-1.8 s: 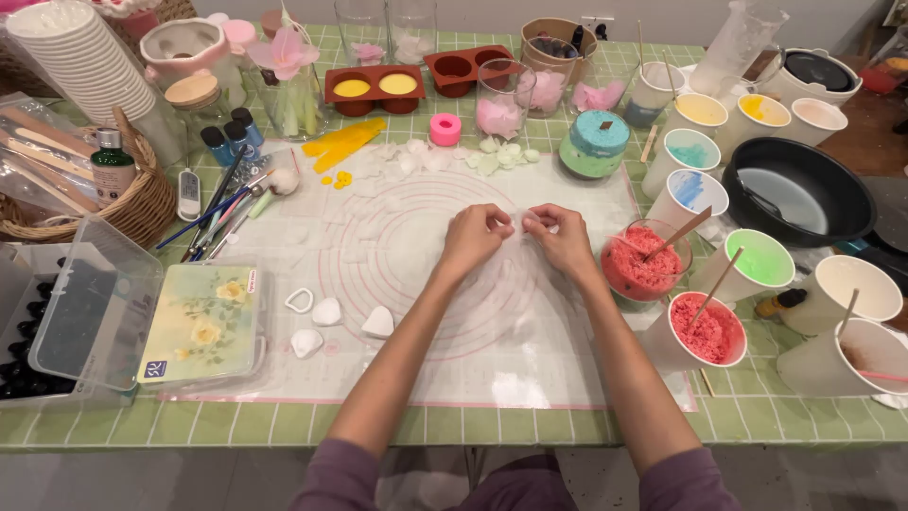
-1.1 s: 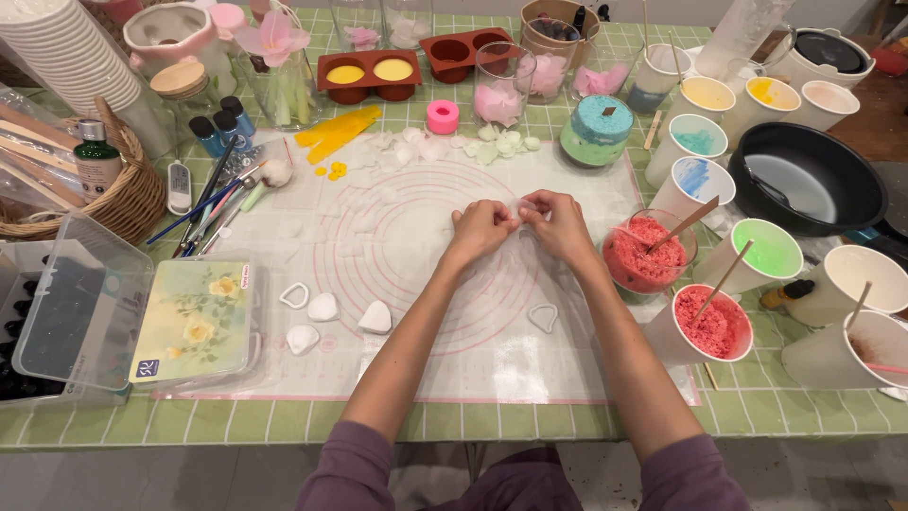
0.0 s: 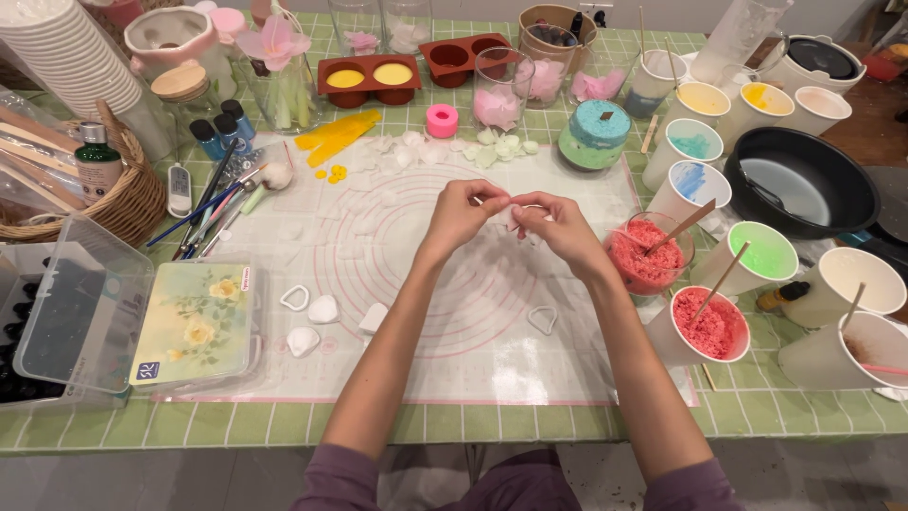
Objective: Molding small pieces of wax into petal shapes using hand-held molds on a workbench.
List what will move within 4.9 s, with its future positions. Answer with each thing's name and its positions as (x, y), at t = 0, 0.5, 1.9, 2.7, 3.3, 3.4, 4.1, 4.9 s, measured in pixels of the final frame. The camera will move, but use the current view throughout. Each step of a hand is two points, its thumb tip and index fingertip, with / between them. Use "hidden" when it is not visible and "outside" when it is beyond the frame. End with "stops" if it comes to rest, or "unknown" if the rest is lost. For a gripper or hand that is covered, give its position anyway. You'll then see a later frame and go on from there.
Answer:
white petal mold, concave half: hidden (505, 217) (488, 224) (494, 225) (485, 225) (484, 224) (489, 224) (504, 219)
white petal mold, convex half: (372, 319) (372, 319) (372, 319) (372, 319) (427, 272) (452, 255) (483, 229) (505, 221)
thin translucent wax petal: (508, 213) (476, 203) (483, 219) (491, 221) (485, 222) (484, 221) hidden hidden
left hand: (505, 201)/(505, 197) (460, 193)/(462, 176) (478, 214)/(473, 214) (486, 218)/(475, 202) (428, 290)/(428, 254) (454, 273)/(449, 234) (497, 240)/(478, 209) (511, 222)/(511, 206)
right hand: (516, 211)/(507, 207) (521, 205)/(489, 205) (503, 218)/(485, 208) (497, 226)/(490, 208) (506, 221)/(492, 208) (507, 222)/(492, 207) (508, 221)/(490, 207) (515, 221)/(505, 209)

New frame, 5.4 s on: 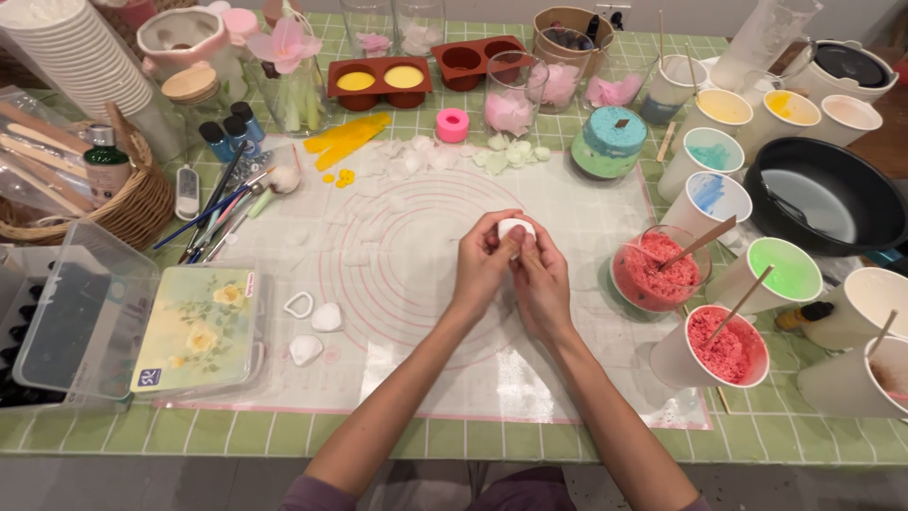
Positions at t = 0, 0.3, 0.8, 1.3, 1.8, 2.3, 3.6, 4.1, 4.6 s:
white petal mold, concave half: (516, 231) (515, 232) (506, 241) (498, 233) (507, 241) (510, 233) (509, 236) (515, 244) (521, 231)
white petal mold, convex half: (515, 227) (513, 227) (507, 236) (495, 228) (508, 235) (509, 225) (456, 230) (472, 250) (345, 222)
thin translucent wax petal: hidden hidden hidden hidden hidden hidden (510, 233) (517, 230) (384, 218)
left hand: (519, 233)/(520, 218) (508, 230)/(513, 203) (513, 237)/(515, 229) (496, 224)/(506, 208) (510, 242)/(517, 223) (517, 237)/(512, 204) (465, 215)/(470, 220) (497, 239)/(502, 229) (374, 226)/(373, 217)
right hand: (530, 235)/(513, 216) (517, 239)/(513, 211) (509, 243)/(503, 230) (519, 235)/(500, 214) (522, 246)/(508, 229) (525, 235)/(509, 213) (527, 235)/(511, 221) (526, 239)/(512, 229) (543, 230)/(520, 216)

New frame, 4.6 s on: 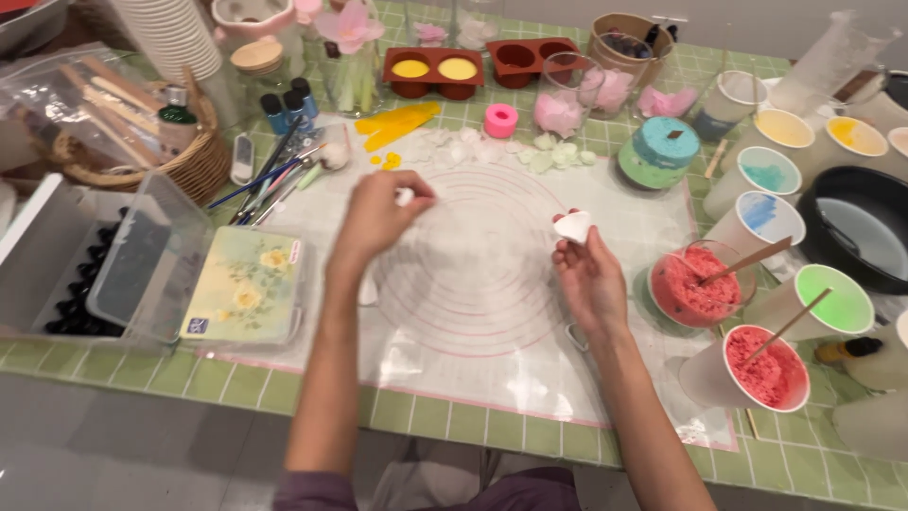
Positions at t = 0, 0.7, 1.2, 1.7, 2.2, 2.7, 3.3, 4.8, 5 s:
white petal mold, concave half: (573, 227) (592, 224) (640, 223) (631, 231) (577, 274) (592, 270) hidden hidden hidden
white petal mold, convex half: (404, 197) (358, 230) (449, 333) stops
white petal outline cutter: (576, 338) (576, 338) (576, 338) (573, 300) (544, 239) (544, 192) (538, 213) (525, 221) (526, 225)
left hand: (430, 205)/(430, 196) (387, 235)/(370, 231) (544, 346)/(538, 318) (583, 326)/(581, 290) (548, 260)/(562, 226) (557, 214)/(556, 176) (537, 231)/(542, 206) (527, 238)/(521, 220) (524, 240)/(521, 222)
right hand: (597, 228)/(574, 213) (616, 227)/(594, 210) (665, 228)/(644, 212) (657, 234)/(632, 213) (576, 247)/(560, 242) (597, 235)/(578, 228) (571, 218)/(575, 218) (526, 239)/(545, 225) (531, 242)/(542, 232)

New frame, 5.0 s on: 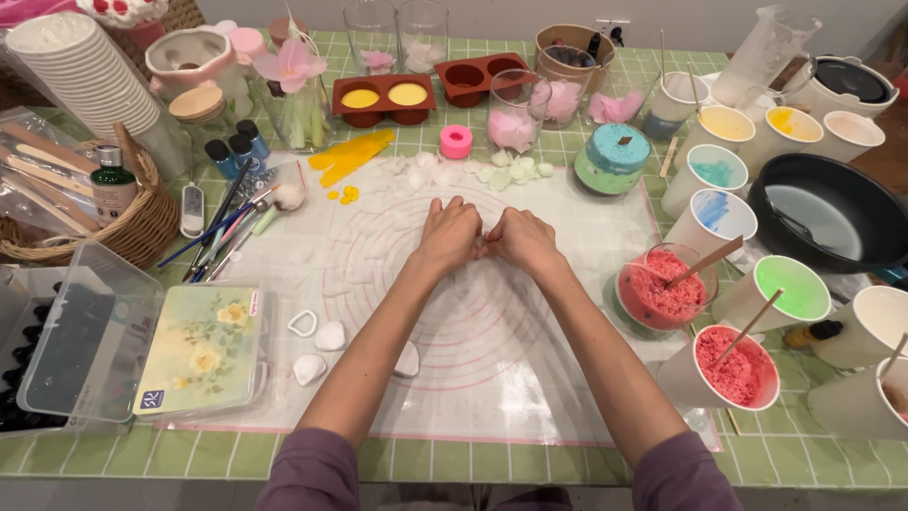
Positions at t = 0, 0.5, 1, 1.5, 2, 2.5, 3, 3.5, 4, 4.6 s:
white petal outline cutter: (481, 237) (478, 236) (481, 235) (482, 240) (485, 237) (471, 219) (483, 221) (496, 231) stops
thin translucent wax petal: hidden hidden hidden hidden hidden hidden (482, 220) (496, 230) (495, 237) (492, 236)
left hand: (478, 253)/(473, 236) (478, 251)/(473, 233) (472, 246)/(471, 227) (476, 253)/(473, 228) (476, 247)/(470, 231) (463, 232)/(468, 224) (473, 235)/(479, 214) (489, 238)/(493, 233) (491, 243)/(497, 239) (485, 240)/(488, 235)
right hand: (485, 254)/(495, 243) (484, 250)/(494, 240) (493, 249)/(489, 231) (496, 269)/(497, 258) (495, 272)/(498, 258) (497, 273)/(500, 260) (515, 230)/(506, 209) (512, 230)/(489, 237) (508, 233)/(483, 240) (505, 237)/(482, 238)

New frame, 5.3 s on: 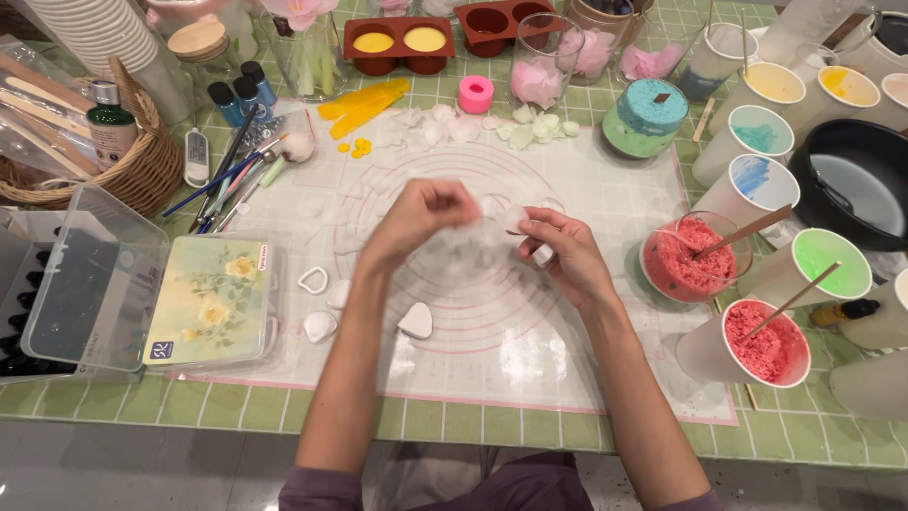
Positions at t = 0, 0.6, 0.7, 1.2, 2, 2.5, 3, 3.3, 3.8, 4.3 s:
white petal mold, concave half: (542, 254) (526, 263) (528, 253) (526, 215) (521, 221) (511, 222) (511, 225) (507, 222) (523, 218) (525, 215)
white petal mold, convex half: (416, 321) (416, 321) (416, 321) (416, 321) (416, 321) (416, 321) (416, 321) (421, 320) (517, 220) (518, 215)
white petal outline cutter: (483, 267) (450, 319) stops
thin translucent wax petal: (512, 219) (498, 243) (497, 229) (516, 214) (519, 216) (508, 216) (509, 222) (507, 219) hidden hidden
left hand: (464, 196)/(464, 200) (492, 232)/(493, 226) (486, 225)/(485, 219) (508, 209)/(508, 207) (509, 212)/(509, 208) (505, 214)/(502, 191) (456, 252)/(450, 224) (411, 340)/(426, 309) (533, 235)/(516, 208) (536, 228)/(514, 205)
right hand: (528, 226)/(521, 213) (511, 233)/(496, 234) (534, 213)/(503, 218) (549, 213)/(532, 188) (539, 216)/(516, 205) (525, 224)/(523, 194) (520, 227)/(514, 203) (532, 217)/(512, 200) (541, 217)/(527, 199) (536, 224)/(530, 200)

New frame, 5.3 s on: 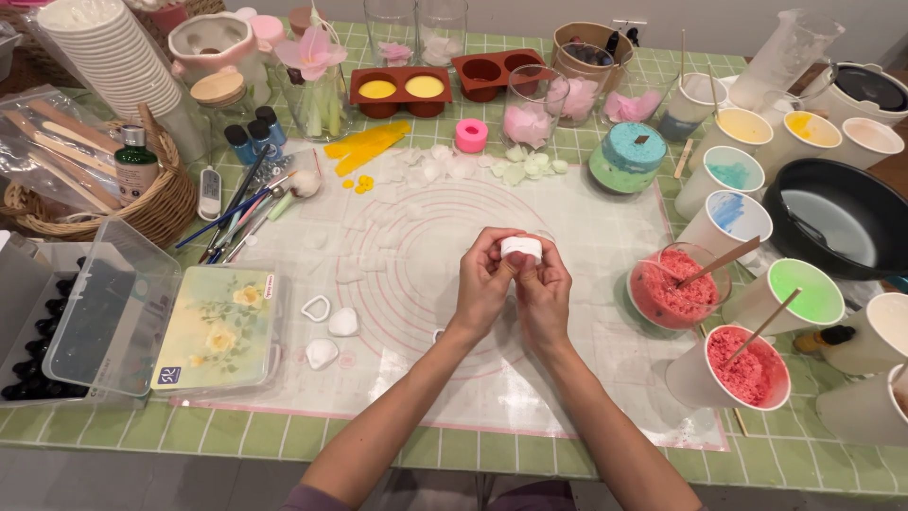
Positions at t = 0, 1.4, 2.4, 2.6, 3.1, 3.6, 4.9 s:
white petal mold, convex half: (521, 246) (511, 245) (514, 241) (514, 238) (504, 243) (508, 239) (477, 237)
left hand: (523, 250)/(524, 237) (516, 252)/(511, 254) (515, 256)/(513, 244) (514, 251)/(514, 238) (508, 240)/(509, 249) (512, 247)/(512, 241) (480, 229)/(486, 216)

